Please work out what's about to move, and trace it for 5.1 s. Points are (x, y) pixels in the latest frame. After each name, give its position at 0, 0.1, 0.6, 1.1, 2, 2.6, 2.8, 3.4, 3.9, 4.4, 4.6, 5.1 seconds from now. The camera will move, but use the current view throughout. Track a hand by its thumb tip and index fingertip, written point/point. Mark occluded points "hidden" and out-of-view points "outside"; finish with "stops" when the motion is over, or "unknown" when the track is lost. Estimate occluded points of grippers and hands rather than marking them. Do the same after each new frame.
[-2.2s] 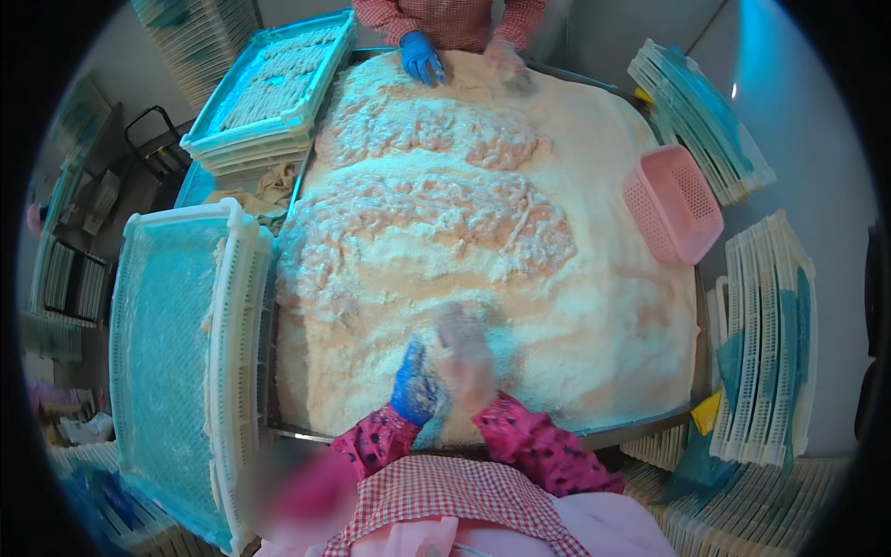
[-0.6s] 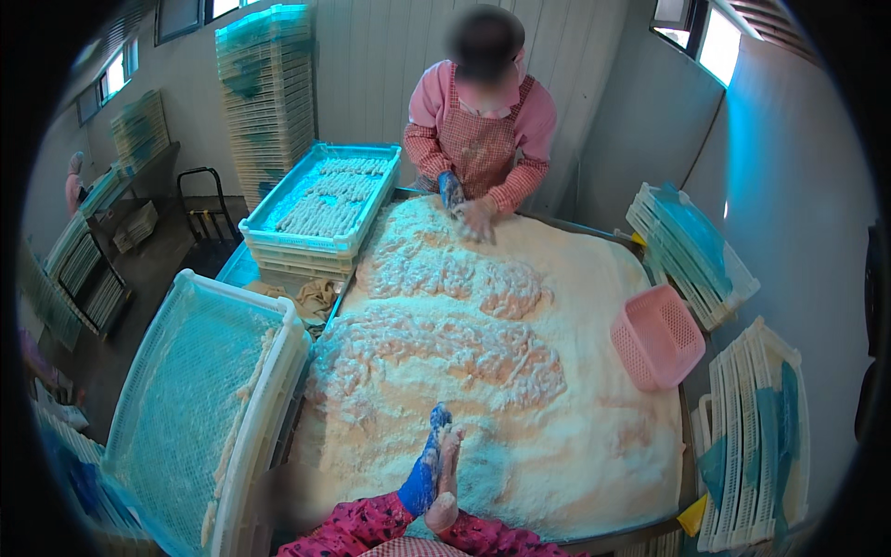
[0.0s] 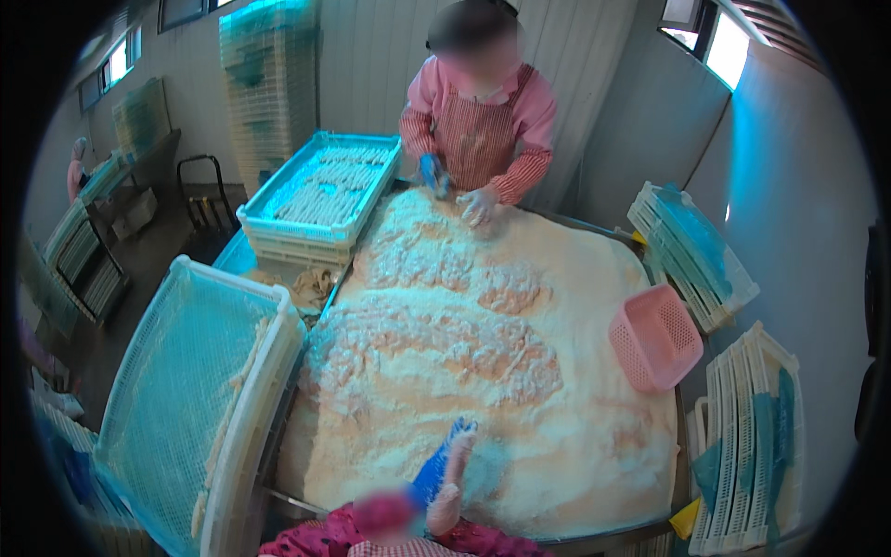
flour-coated meat strip: (454, 454) (452, 454) (446, 447) (176, 461) (198, 507) (198, 507) (198, 507) (198, 507) (198, 507) (198, 507) hidden hidden
flour-coated meat strip: hidden hidden hidden hidden hidden (504, 384) (494, 395) (462, 429) (431, 458) (421, 466) (409, 457) (215, 434)
left hand: (400, 479)/(396, 477) (395, 497)/(392, 494) (452, 452)/(451, 423) (181, 446)/(179, 423) (450, 474)/(454, 448) (398, 462)/(403, 452) (403, 440)/(405, 426) (452, 472)/(459, 441) (435, 449)/(443, 449) (409, 454)/(424, 451) (405, 443)/(420, 439) (198, 418)/(200, 408)
right hand: (447, 491)/(462, 441) (448, 491)/(463, 441) (442, 473)/(462, 421) (492, 329)/(496, 323) (475, 445)/(482, 421) (500, 426)/(503, 413) (506, 451)/(514, 429) (477, 468)/(478, 446) (491, 447)/(499, 426) (463, 431)/(487, 400) (523, 363)/(529, 348) (542, 356)/(541, 349)

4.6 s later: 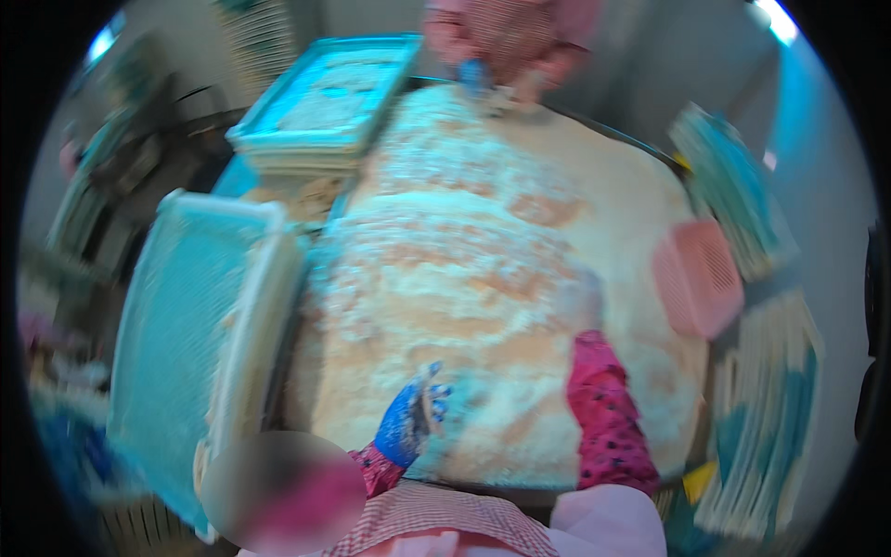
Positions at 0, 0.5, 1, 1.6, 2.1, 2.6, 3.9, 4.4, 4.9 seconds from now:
flour-coated meat strip: (425, 400) (202, 389) (211, 437) (211, 437) (211, 437) (211, 437) hidden hidden hidden
flour-coated meat strip: hidden hidden hidden hidden (466, 394) (366, 323) (253, 263) stops
left hand: (421, 376)/(438, 369) (195, 361)/(199, 347) (191, 401)/(190, 376) (459, 399)/(468, 376) (454, 396)/(461, 356) (327, 307)/(358, 291) (443, 399)/(453, 371) (443, 367)/(454, 357) (437, 385)/(457, 349)
right hand: (560, 284)/(568, 267) (580, 277)/(580, 269) (554, 327)/(555, 313) (523, 401)/(532, 380) (443, 404)/(458, 356) (554, 265)/(564, 257) (509, 402)/(510, 383) (509, 382)/(511, 363) (448, 391)/(449, 354)

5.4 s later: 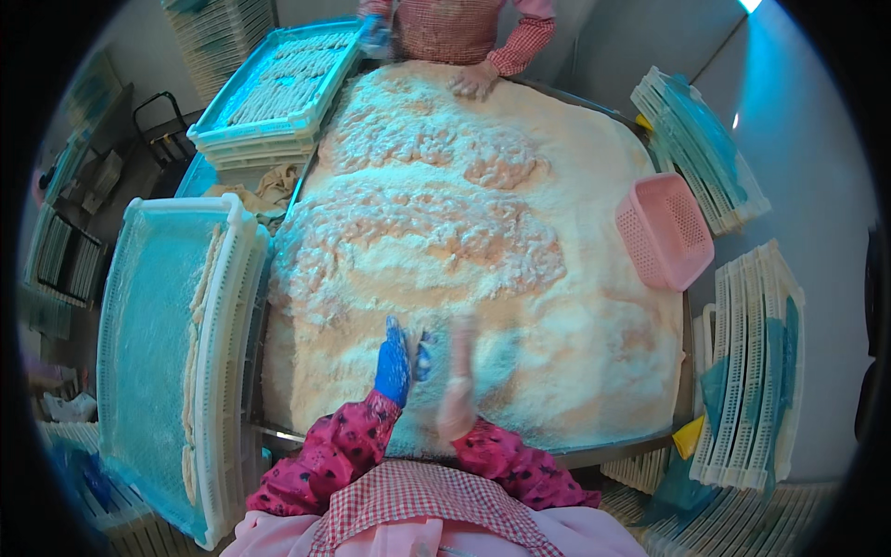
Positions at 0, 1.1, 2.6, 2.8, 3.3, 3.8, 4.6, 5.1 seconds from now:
flour-coated meat strip: (414, 351) (180, 252) (201, 275) stops
flour-coated meat strip: hidden hidden hidden hidden (449, 349) (365, 345) (182, 372) (182, 372)
left hand: (404, 322)/(433, 335) (166, 234)/(187, 228) (391, 356)/(379, 318) (426, 362)/(429, 338) (442, 349)/(449, 336) (333, 323)/(367, 310) (178, 392)/(169, 371) (418, 365)/(426, 342)
right hand: (454, 369)/(469, 318) (506, 231)/(505, 226) (457, 371)/(455, 337) (466, 360)/(465, 334) (471, 344)/(482, 311) (471, 226)/(472, 204) (455, 267)/(452, 252) (484, 366)/(486, 342)

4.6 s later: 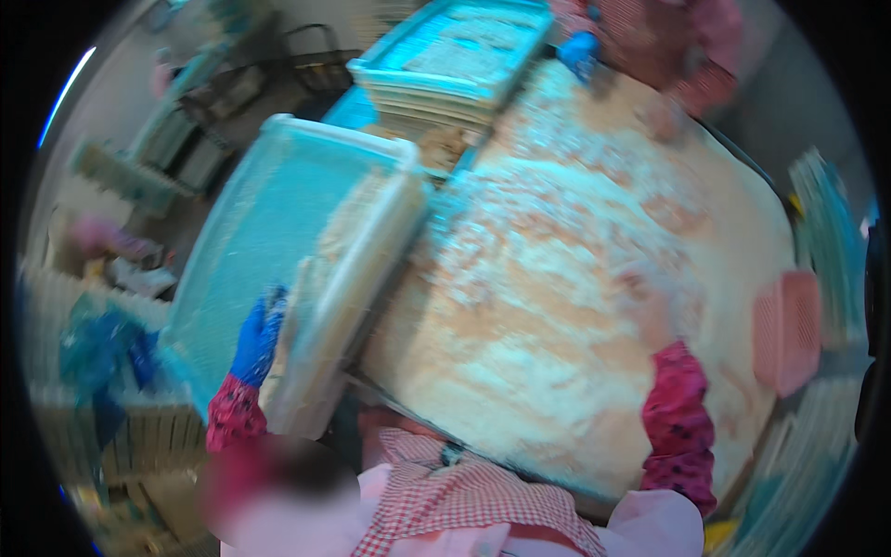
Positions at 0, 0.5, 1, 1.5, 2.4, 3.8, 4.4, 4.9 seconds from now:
flour-coated meat strip: hidden hidden (570, 393) (517, 352) (352, 207) stops
flour-coated meat strip: hidden hidden hidden hidden (536, 384) (501, 365) (299, 299) (288, 297)
left hand: (284, 312)/(280, 287) (539, 372)/(556, 353) (571, 388)/(580, 359) (514, 325)/(528, 313) (502, 385)/(508, 364) (485, 339)/(515, 338) (296, 264)/(302, 249) (501, 376)/(500, 340)
right hand: (619, 297)/(622, 282) (597, 397)/(609, 376) (573, 379)/(595, 346) (600, 250)/(617, 228) (572, 394)/(576, 366) (580, 257)/(589, 234) (584, 226)/(588, 217) (596, 395)/(601, 372)

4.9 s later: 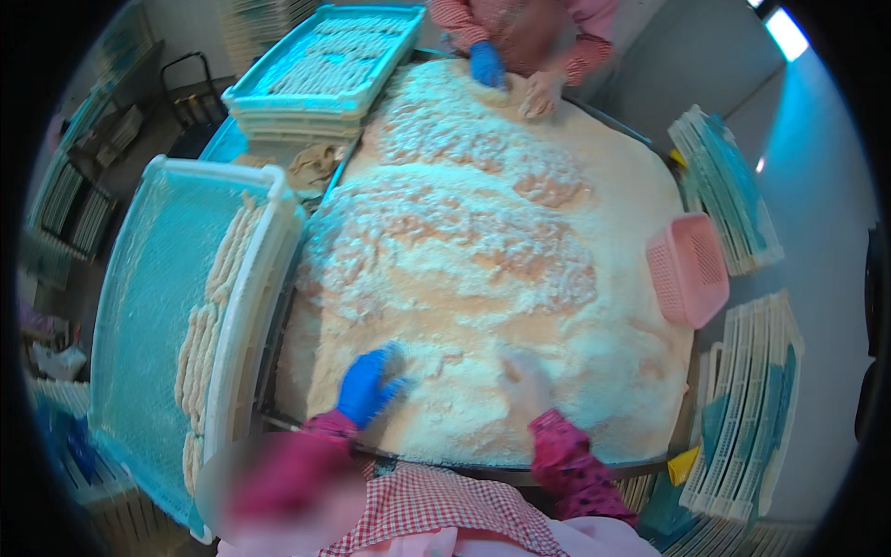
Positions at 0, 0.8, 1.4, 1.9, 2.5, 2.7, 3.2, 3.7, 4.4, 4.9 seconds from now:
flour-coated meat strip: hidden (496, 293) (458, 329) (426, 360) (423, 376) (384, 347) (225, 249) (223, 242) stops
left hand: (405, 384)/(393, 349) (431, 379)/(429, 356) (404, 354)/(417, 343) (430, 365)/(422, 336) (409, 358)/(426, 344) (361, 320)/(387, 307) (210, 222)/(222, 217) (440, 380)/(460, 346) (431, 357)/(437, 347) (427, 334)/(444, 325)
right hand: (504, 375)/(501, 353) (491, 346)/(495, 323) (493, 366)/(491, 336) (499, 351)/(499, 327) (438, 342)/(438, 317) (480, 242)/(480, 226) (483, 232)/(486, 218) (465, 378)/(478, 342) (513, 353)/(519, 334) (482, 358)/(484, 337)

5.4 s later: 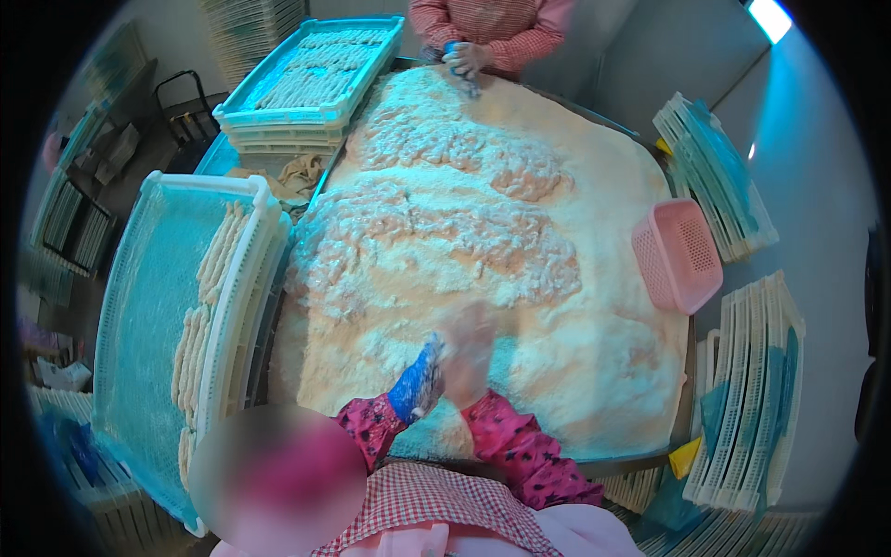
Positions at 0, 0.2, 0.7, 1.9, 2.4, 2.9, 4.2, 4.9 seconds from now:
flour-coated meat strip: (436, 370) (430, 360) hidden (433, 371) (426, 368) (222, 399) (177, 453) (177, 453)
left hand: (435, 349)/(443, 334) (407, 365)/(406, 319) (336, 339)/(339, 326) (412, 342)/(439, 315) (420, 368)/(432, 328) (221, 372)/(218, 345) (400, 368)/(409, 348) (427, 306)/(430, 291)
right hand: (440, 346)/(443, 309) (394, 374)/(387, 335) (395, 409)/(382, 394) (430, 411)/(436, 357) (423, 425)/(438, 342) (453, 361)/(443, 341) (459, 335)/(459, 323) (478, 358)/(471, 349)

